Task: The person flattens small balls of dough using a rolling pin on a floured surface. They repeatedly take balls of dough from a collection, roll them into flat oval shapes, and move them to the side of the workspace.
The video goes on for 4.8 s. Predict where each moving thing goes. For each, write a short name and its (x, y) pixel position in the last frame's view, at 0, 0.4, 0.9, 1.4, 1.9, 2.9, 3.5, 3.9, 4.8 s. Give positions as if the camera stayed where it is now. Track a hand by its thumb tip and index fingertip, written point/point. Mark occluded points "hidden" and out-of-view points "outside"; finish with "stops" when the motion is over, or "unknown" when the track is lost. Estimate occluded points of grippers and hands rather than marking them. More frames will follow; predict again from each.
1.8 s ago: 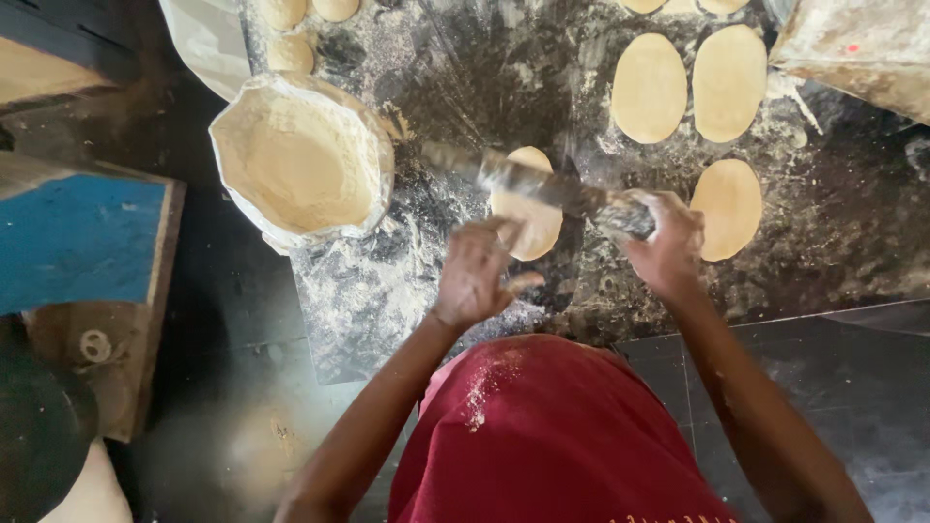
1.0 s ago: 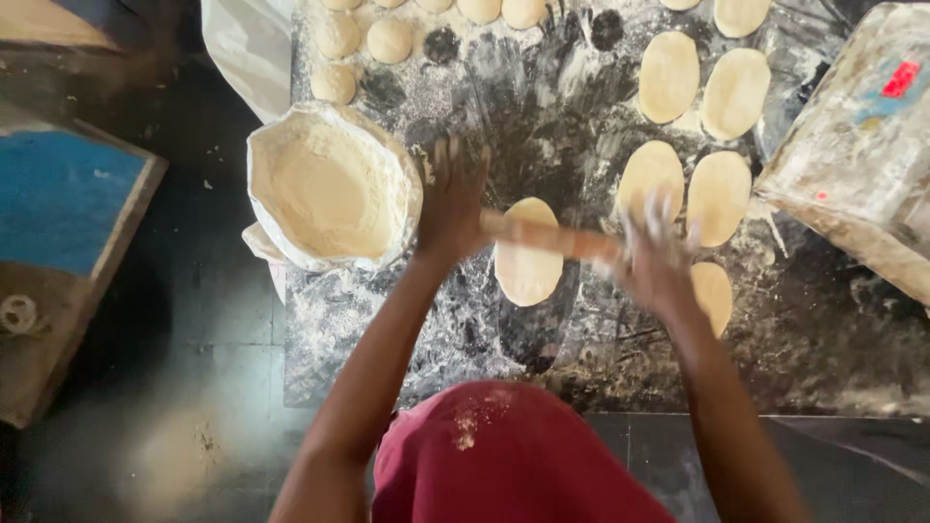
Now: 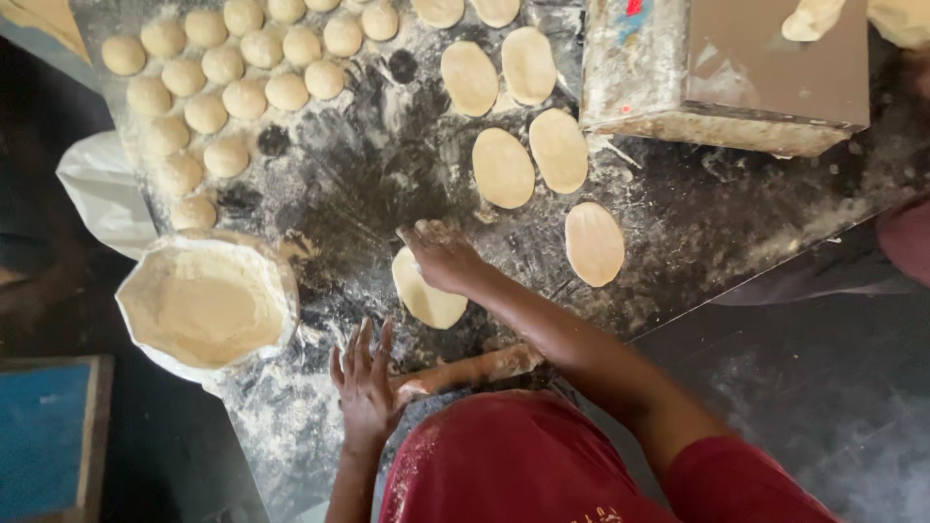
wooden rolling pin: (468, 372) (475, 385) (472, 389) (474, 389) (463, 391) (449, 401) stops
flat oval of dough: (430, 285) (432, 288) (523, 214) (536, 269) (529, 252) (518, 268) stops
piece of pale dough: (324, 80) (324, 80) (324, 80) (324, 80) (324, 80) (324, 80) (372, 72) (255, 302) (293, 274)
left hand: (427, 376)/(387, 323) (421, 385)/(390, 325) (418, 390)/(392, 327) (419, 389)/(395, 327) (429, 390)/(396, 326) (370, 400)/(320, 378) (345, 426)/(297, 414) (345, 417)/(287, 395) (283, 448)/(239, 416)
right hand: (418, 261)/(402, 224) (416, 284)/(407, 258) (539, 245)/(528, 229) (546, 319)/(541, 287) (523, 284)/(526, 235) (410, 162)/(415, 118) (372, 79)/(375, 49) (310, 308)/(278, 288) (342, 261)/(332, 261)

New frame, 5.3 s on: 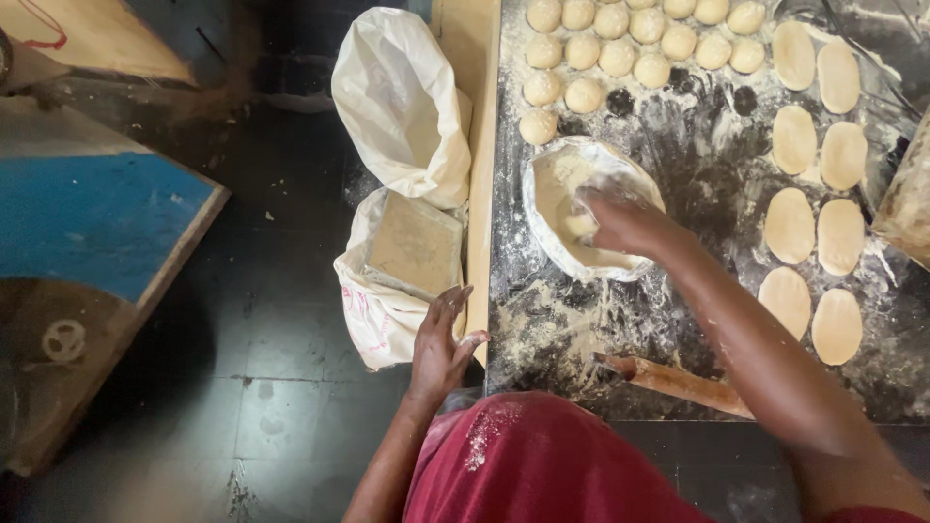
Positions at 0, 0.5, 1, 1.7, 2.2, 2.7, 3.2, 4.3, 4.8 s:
wooden rolling pin: (692, 388) (692, 388) (692, 388) (692, 388) (692, 388) (692, 388) (692, 388) (645, 364) (647, 283)
piece of pale dough: (583, 221) (579, 211) (551, 210) (667, 273) (693, 298) (673, 285) (638, 259) (617, 280) (617, 280)
white-lined bowl of flour: (593, 208) (593, 208) (593, 208) (593, 208) (522, 183) (603, 125) stops
left hand: (490, 333)/(467, 286) (491, 329)/(469, 283) (491, 340)/(470, 294) (521, 268)/(477, 251) (429, 238)/(432, 240) (488, 179)/(476, 176) (507, 164)/(454, 169) (572, 348)/(544, 343) (559, 278)/(521, 268)
right hand: (592, 236)/(578, 195) (612, 228)/(585, 208) (548, 232)/(552, 185) (662, 286)/(651, 246) (685, 306)/(684, 278) (669, 294)/(664, 266) (617, 285)/(618, 256) (664, 410)/(661, 362) (647, 320)/(660, 271)

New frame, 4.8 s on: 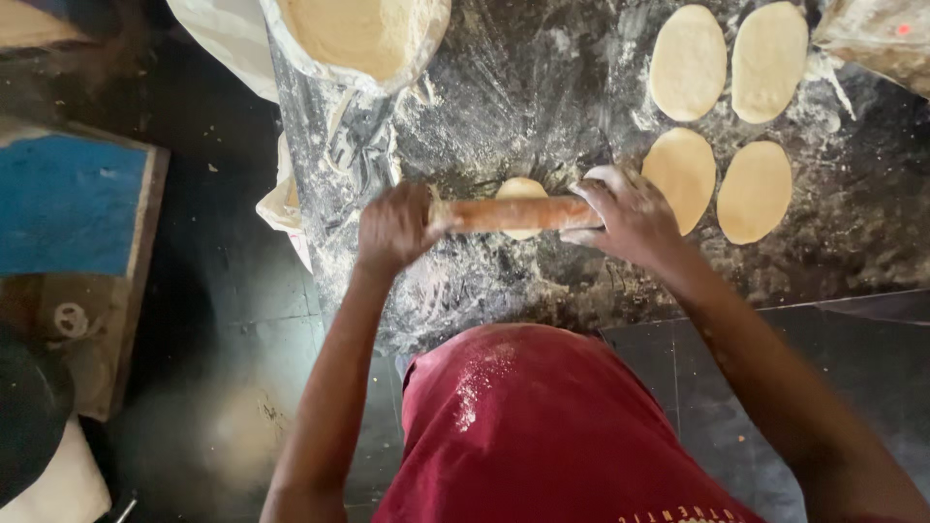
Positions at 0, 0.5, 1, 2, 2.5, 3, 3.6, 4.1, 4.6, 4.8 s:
wooden rolling pin: (516, 215) (514, 160) (511, 186) (720, 104) (727, 97) (558, 176) (512, 261) (505, 176) (514, 290) (511, 187)
piece of pale dough: (520, 208) (520, 208) (520, 208) (528, 244) (472, 105) (485, 240) (475, 243) stops
left hand: (452, 216)/(421, 208) (443, 149)/(407, 94) (437, 169)/(372, 119) (529, 243)/(517, 209) (468, 118)/(484, 112) (525, 301)/(505, 237) (444, 247)/(402, 189) (420, 118)/(348, 83) (455, 298)/(403, 238) (426, 144)/(359, 107)
right hand: (568, 240)/(576, 181) (573, 119)/(593, 52) (565, 135)/(581, 66) (682, 212)/(716, 182) (675, 205)/(718, 175) (586, 248)/(609, 222) (567, 286)/(579, 234) (579, 122)/(601, 67) (576, 302)/(590, 232) (575, 124)/(603, 70)

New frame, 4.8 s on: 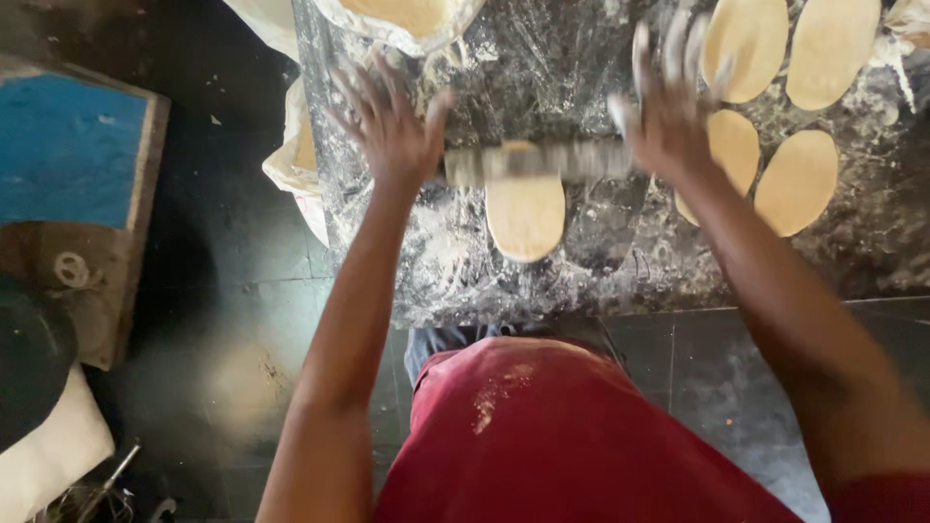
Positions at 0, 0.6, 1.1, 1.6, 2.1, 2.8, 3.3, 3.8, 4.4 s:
wooden rolling pin: (538, 161) (537, 254) (533, 246) (518, 125) (547, 264) (583, 168) stops
piece of pale dough: (525, 203) (525, 203) (525, 203) (525, 203) (525, 203) (540, 235) (592, 268) (711, 287) (869, 185)
left hand: (449, 110)/(379, 66) (474, 248)/(414, 191) (459, 232)/(396, 184) (416, 61)/(335, 29) (452, 277)/(394, 218) (493, 197)/(480, 172) (553, 258)/(559, 234) (542, 249)/(556, 225) (517, 230)/(530, 207)
right hand: (612, 95)/(646, 36) (602, 251)/(619, 177) (611, 239)/(633, 162) (590, 43)/outside (601, 282)/(622, 247) (620, 248)/(662, 203) (538, 271)/(533, 246) (710, 279)/(706, 245) (811, 255)/(832, 221)

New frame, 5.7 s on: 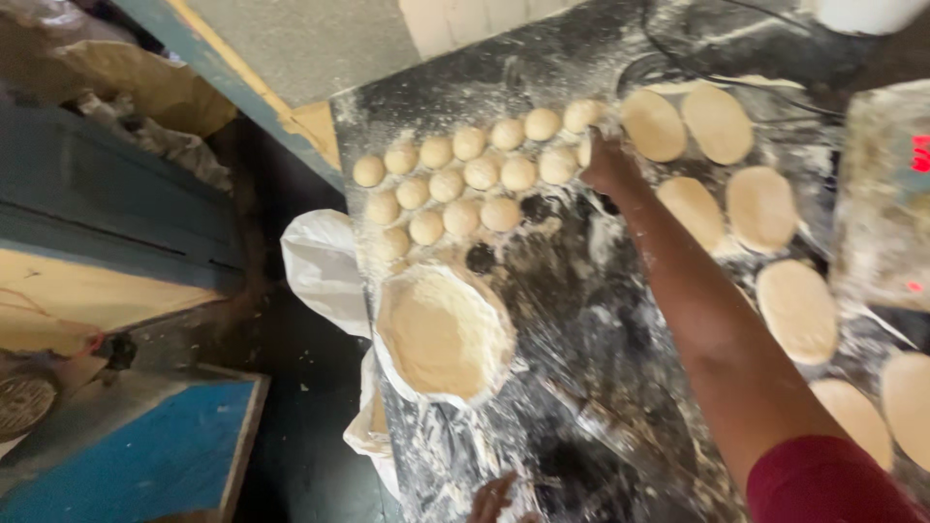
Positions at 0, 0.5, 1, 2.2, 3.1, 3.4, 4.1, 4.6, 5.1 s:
wooden rolling pin: (625, 440) (625, 440) (625, 440) (625, 440) (625, 440) (625, 440) (601, 419) (561, 481) (552, 409)
piece of pale dough: (593, 150) (504, 282) (419, 332) hidden (516, 497) (532, 505) outside stops
left hand: (541, 503)/(515, 462) outside/(533, 485) outside/(507, 476) (536, 480)/(522, 440) outside/(481, 487) (505, 514)/(487, 476) (524, 488)/(494, 441) (497, 470)/(458, 419) (476, 376)/(425, 346)
right hand: (586, 173)/(594, 127) (513, 295)/(506, 262) (437, 332)/(412, 305) (410, 338)/(421, 339) (539, 461)/(523, 420) (545, 503)/(540, 449) (618, 476)/(621, 443) (606, 498)/(581, 452) (607, 374)/(609, 320)

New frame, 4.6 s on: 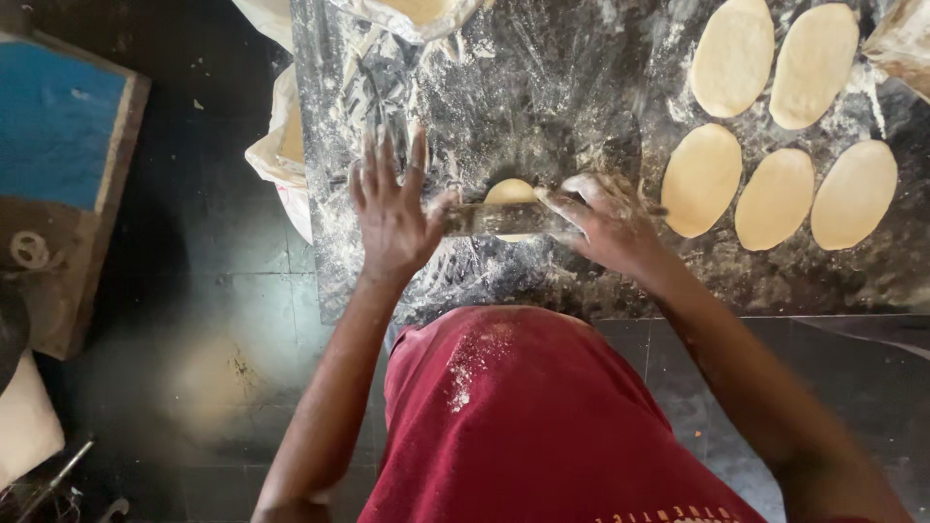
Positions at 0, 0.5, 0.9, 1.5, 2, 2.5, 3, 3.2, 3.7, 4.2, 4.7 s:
wooden rolling pin: (516, 218) (518, 151) (524, 256) (504, 253) (651, 89) (717, 60) (586, 132) (557, 125) (519, 218) (513, 131) (508, 242)
piece of pale dough: (513, 209) (513, 209) (513, 209) (513, 209) (508, 217) (395, 102) (505, 189) (506, 190) (499, 180) stops
left hand: (452, 194)/(412, 135) (436, 98)/(371, 50) (458, 269)/(408, 199) (437, 260)/(378, 192) (500, 216)/(495, 176) (412, 118)/(407, 106) (534, 270)/(524, 198) (530, 291)/(527, 202) (457, 226)/(418, 148) (435, 91)/(415, 38) (443, 260)/(393, 187)
right hand: (553, 243)/(544, 191) (596, 107)/(612, 47) (586, 244)/(589, 176) (565, 265)/(573, 218) (660, 196)/(692, 160) (669, 196)/(726, 160) (613, 213)/(648, 183) (603, 212)/(631, 184) (575, 250)/(594, 191) (586, 108)/(604, 41) (575, 251)/(590, 180)

